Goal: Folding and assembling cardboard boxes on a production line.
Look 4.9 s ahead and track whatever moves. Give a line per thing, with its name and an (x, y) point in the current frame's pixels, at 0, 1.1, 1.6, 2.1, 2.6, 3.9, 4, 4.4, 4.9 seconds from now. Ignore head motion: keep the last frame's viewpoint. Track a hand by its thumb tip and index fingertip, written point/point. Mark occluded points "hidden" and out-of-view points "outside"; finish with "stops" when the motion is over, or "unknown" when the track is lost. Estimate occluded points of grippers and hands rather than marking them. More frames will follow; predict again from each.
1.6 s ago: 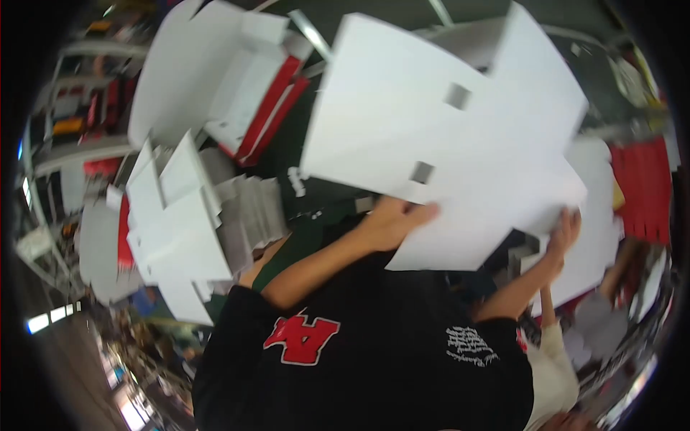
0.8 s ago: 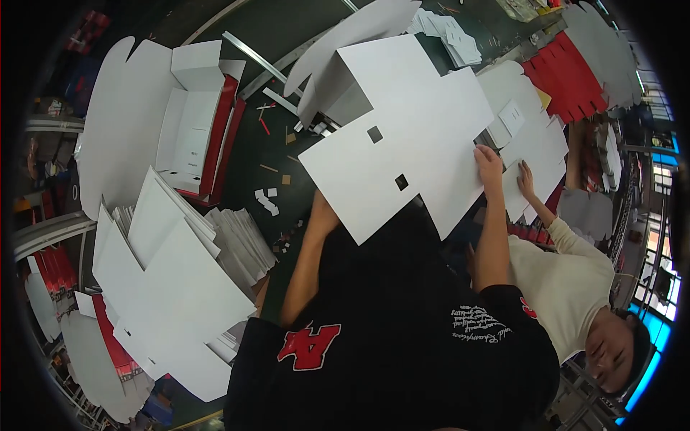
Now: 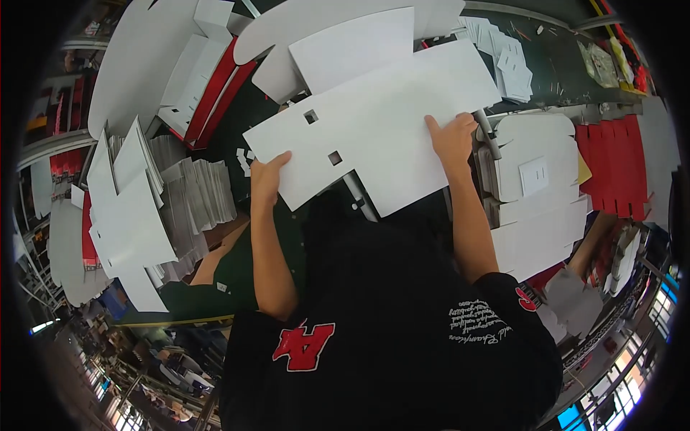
white die-cut cardboard box insert with two square holes: (377, 119) (380, 106) (389, 111) (388, 111) (385, 102) (378, 104) (379, 106) (375, 106) (380, 135)
left hand: (290, 153)/(285, 147) (377, 126)/(352, 106) (314, 141)/(274, 155) (314, 133)/(305, 130) (302, 121)/(268, 112) (373, 149)/(370, 140) (375, 148)/(373, 143) (370, 151)/(370, 132) (349, 157)/(359, 146)

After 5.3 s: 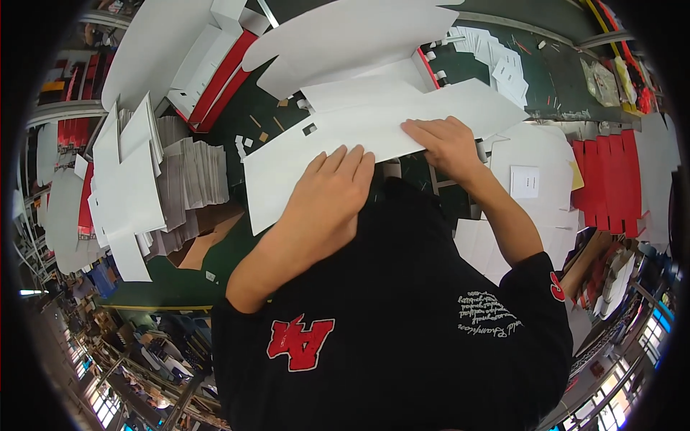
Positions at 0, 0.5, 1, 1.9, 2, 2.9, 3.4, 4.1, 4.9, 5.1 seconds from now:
white die-cut cardboard box insert with two square holes: (375, 124) (402, 164) (404, 141) (383, 102) (381, 103) (383, 99) (388, 99) (387, 101) (379, 103) (379, 106)
left hand: (349, 194)/(369, 155) (365, 188)/(369, 171) (361, 173)/(290, 143) (325, 141)/(315, 145) (326, 138)/(313, 142) (331, 116)/(328, 123) (346, 124)/(330, 123) (337, 135)/(326, 137) (348, 133)/(322, 135) (340, 133)/(324, 137)
right hand: (429, 139)/(409, 123) (395, 124)/(391, 77) (410, 122)/(411, 118) (362, 106)/(366, 80) (372, 108)/(381, 80) (435, 75)/(458, 52) (333, 115)/(348, 107) (326, 124)/(336, 109) (321, 110)/(326, 107) (342, 108)/(344, 84)

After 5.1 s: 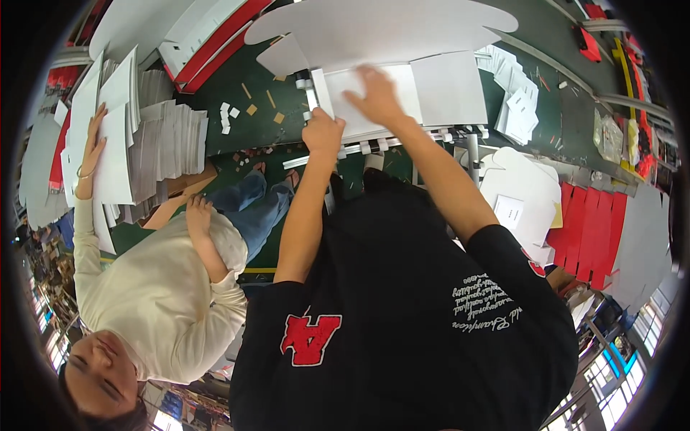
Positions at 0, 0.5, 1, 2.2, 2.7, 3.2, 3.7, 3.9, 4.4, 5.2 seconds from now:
white die-cut cardboard box insert with two square holes: (388, 99) (370, 95) (384, 95) (390, 98) (366, 96) (380, 100) (380, 95) (376, 99) (389, 96) (393, 99)
left hand: (339, 116)/(321, 116) (334, 116)/(315, 116) (332, 116)/(312, 117) (336, 113)/(316, 112) (332, 113)/(308, 112) (340, 119)/(321, 119) (338, 114)/(319, 113) (336, 119)/(316, 118) (341, 113)/(323, 113) (337, 117)/(318, 117)
right hand: (350, 92)/(359, 68) (395, 107)/(407, 84) (447, 97)/(458, 93) (470, 101)/(465, 101) (382, 112)/(397, 108) (420, 112)/(447, 92) (428, 102)/(450, 93) (421, 109)/(447, 93) (436, 107)/(468, 89) (459, 104)/(479, 101)

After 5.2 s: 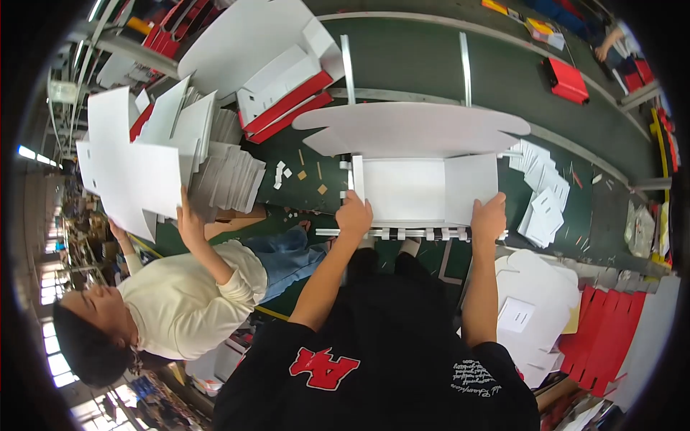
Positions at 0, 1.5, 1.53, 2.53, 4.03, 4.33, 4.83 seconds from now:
white die-cut cardboard box insert with two square holes: (418, 191) (407, 186) (405, 188) (448, 213) (400, 176) (403, 176) (415, 185)
left hand: (369, 199)/(353, 196) (368, 202)/(349, 183) (368, 203)/(350, 184) (400, 230)/(394, 201) (361, 219)/(362, 211) (358, 210)/(356, 205) (357, 192)/(344, 191)
right hand: (479, 200)/(498, 197) (458, 206)/(464, 208) (459, 208)/(465, 210) (520, 248)/(528, 229) (298, 51)/(303, 43) outside (492, 207)/(508, 201)

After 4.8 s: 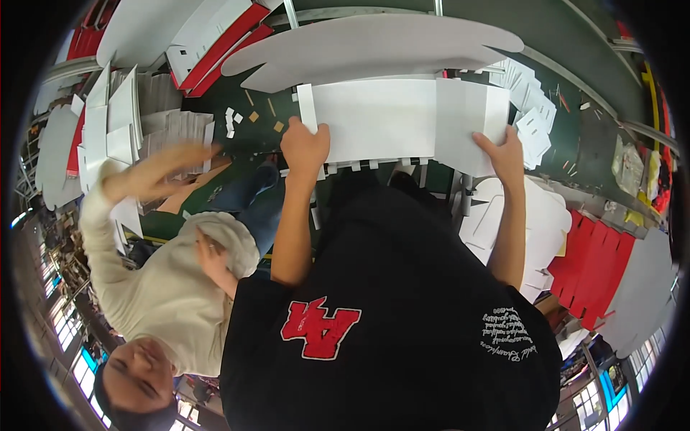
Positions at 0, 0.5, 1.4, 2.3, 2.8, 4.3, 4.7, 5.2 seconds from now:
white die-cut cardboard box insert with two square holes: (394, 119) (403, 130) (280, 173) stops
left hand: (323, 125)/(308, 126) (340, 133)/(319, 131) (330, 199)/(297, 192) (333, 218)/(326, 204) (337, 241)/(342, 239) (431, 250)/(424, 237) (432, 256)/(413, 241) (428, 261)/(428, 258)
right hand: (480, 133)/(496, 126) (474, 155)/(482, 149) (555, 160)/(563, 152) (427, 260)/(451, 265) (446, 289)/(432, 299) (422, 259)/(416, 249) (425, 272)/(417, 265) (427, 260)/(471, 259)

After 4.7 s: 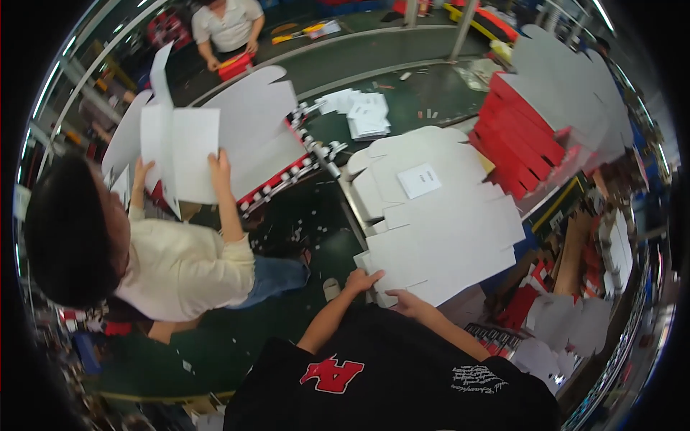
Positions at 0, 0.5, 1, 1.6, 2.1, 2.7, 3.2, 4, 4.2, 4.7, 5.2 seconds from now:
left hand: (386, 272)/(368, 277) (384, 277)/(387, 279) (387, 282)/(389, 280) (384, 298)/(390, 279) (373, 298)/(385, 277) (373, 297)/(389, 281) (370, 295)/(385, 281) stops
right hand: (387, 288)/(381, 291) (382, 276)/(422, 248) (380, 276)/(424, 247) (384, 282)/(422, 247) (385, 285)/(422, 251) unknown

